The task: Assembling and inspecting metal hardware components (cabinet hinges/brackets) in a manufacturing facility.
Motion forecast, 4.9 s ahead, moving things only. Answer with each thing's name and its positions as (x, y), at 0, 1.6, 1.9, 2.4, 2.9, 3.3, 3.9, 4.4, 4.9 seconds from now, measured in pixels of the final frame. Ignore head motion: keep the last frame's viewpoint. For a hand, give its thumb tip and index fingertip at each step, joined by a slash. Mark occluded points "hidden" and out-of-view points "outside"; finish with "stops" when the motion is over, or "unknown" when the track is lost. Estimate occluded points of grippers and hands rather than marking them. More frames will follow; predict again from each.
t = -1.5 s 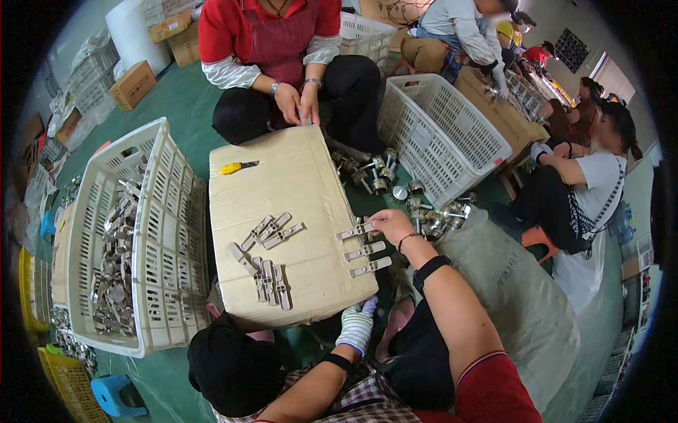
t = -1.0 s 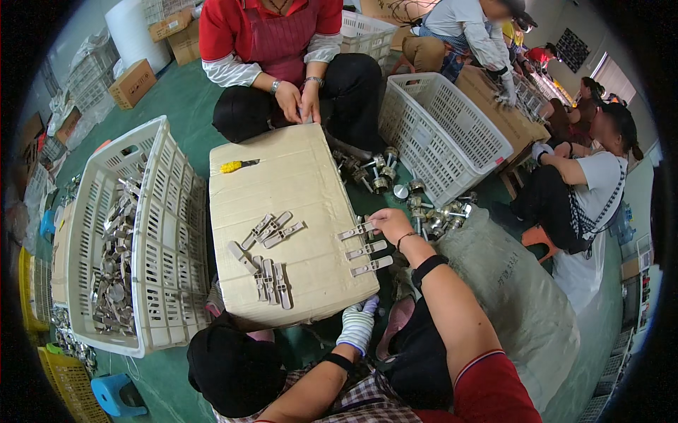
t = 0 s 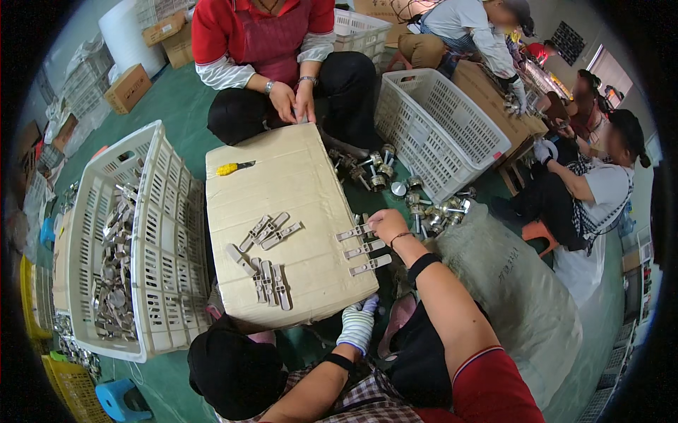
metal toggle latch: (282, 235) hidden (306, 241) (350, 209) stops
metal toggle latch: (272, 226) (272, 226) (272, 226) (272, 226) (272, 226) (272, 226) (272, 226) (272, 226) (274, 245)
right hand: (368, 223)/(367, 222) (299, 244)/(293, 239) (306, 224)/(303, 220) (366, 205)/(366, 204) (364, 209)/(363, 208) (365, 208)/(364, 208) (364, 211)/(363, 211) (360, 202)/(356, 192) (291, 237)/(278, 235)

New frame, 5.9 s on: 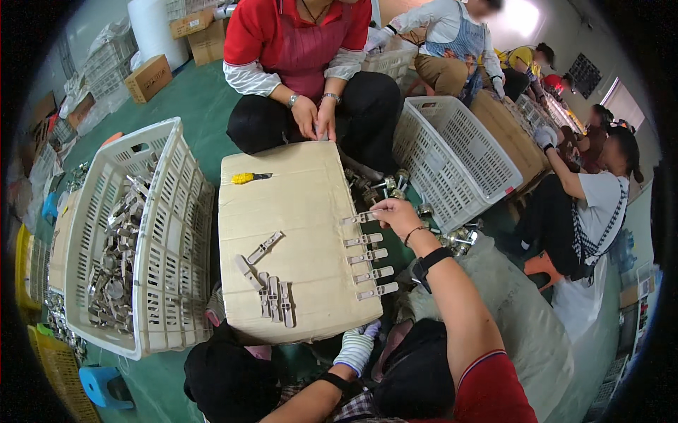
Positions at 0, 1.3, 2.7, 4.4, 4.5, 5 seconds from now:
metal toggle latch: (266, 247) (266, 247) (266, 247) (354, 208) stops
right hand: (373, 212)/(372, 211) (367, 219)/(366, 217) (313, 227)/(305, 222) (364, 204)/(364, 202) stops

